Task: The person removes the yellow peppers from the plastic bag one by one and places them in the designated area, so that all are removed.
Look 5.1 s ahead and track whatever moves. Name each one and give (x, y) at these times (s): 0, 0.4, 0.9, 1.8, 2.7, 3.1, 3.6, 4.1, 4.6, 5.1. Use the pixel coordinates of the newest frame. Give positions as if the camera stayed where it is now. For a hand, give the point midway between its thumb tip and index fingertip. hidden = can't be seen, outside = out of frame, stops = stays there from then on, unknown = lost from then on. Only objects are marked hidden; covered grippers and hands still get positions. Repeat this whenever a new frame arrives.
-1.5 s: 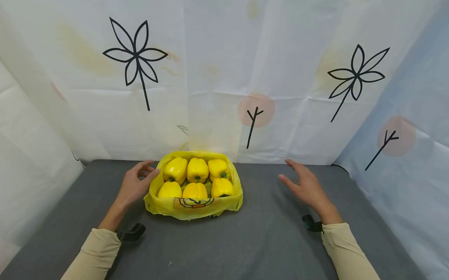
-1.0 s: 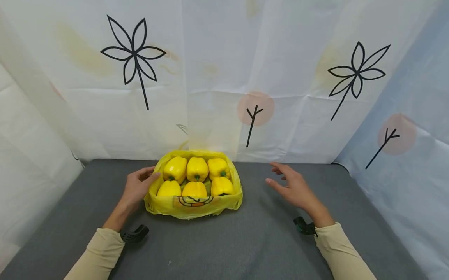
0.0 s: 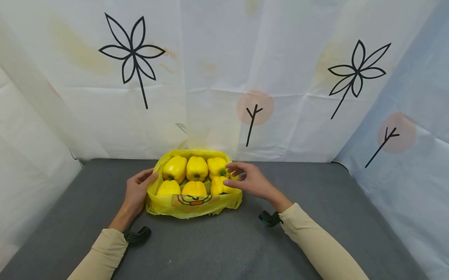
yellow bell pepper: (221, 185) (221, 185) (219, 189) (219, 188) (238, 169) (249, 168) (252, 170) stops
right hand: (224, 176) (220, 181) (217, 187) (218, 188) (240, 166) (250, 162) (253, 163) stops

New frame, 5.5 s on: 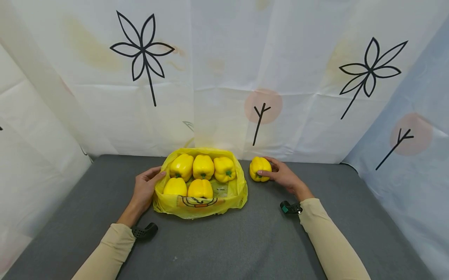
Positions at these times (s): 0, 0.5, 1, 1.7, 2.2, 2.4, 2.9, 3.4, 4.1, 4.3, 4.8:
right hand: (260, 165) (259, 165) (260, 164) (266, 157) (260, 156) (254, 157) (236, 160) (221, 162) (208, 169) (205, 173) (203, 180)

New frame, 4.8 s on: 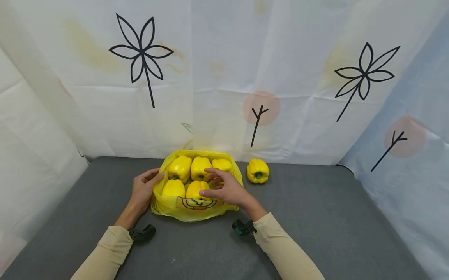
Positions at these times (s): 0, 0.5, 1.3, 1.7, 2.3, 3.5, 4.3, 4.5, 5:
yellow bell pepper: (198, 191) (198, 191) (198, 191) (198, 192) (199, 188) (218, 179) (243, 176) (249, 176) (262, 171)
right hand: (201, 181) (200, 186) (198, 190) (198, 193) (199, 186) (220, 178) (245, 175) (251, 173) (266, 168)

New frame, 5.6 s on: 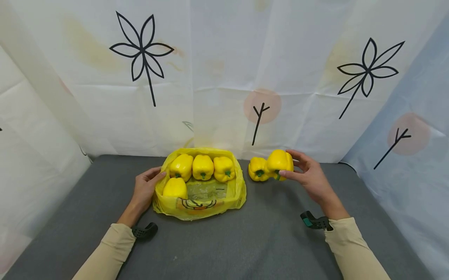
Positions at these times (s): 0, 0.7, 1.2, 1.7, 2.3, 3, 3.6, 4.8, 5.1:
right hand: (283, 161) (290, 162) (286, 164) (284, 166) (283, 165) (286, 164) (292, 162) stops

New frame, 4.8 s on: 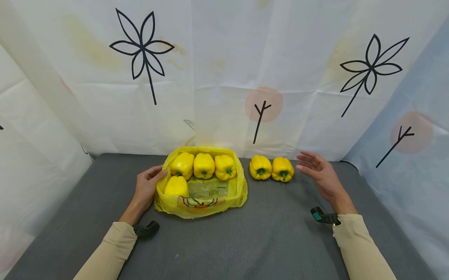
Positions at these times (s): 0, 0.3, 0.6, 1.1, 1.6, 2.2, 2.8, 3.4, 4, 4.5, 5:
right hand: (298, 158) (295, 159) (293, 160) (284, 164) (261, 165) (239, 165) (225, 165) (211, 169) (197, 174) (187, 178) (181, 182)

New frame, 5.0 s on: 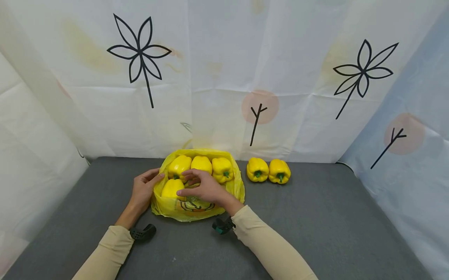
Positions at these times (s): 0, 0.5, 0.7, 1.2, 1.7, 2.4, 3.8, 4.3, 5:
yellow bell pepper: (173, 190) (173, 190) (173, 190) (172, 190) (173, 190) (175, 188) (190, 182) (198, 181) (209, 181)
right hand: (178, 184) (173, 187) (172, 186) (170, 187) (171, 190) (174, 187) (191, 176) (199, 176) (211, 177)

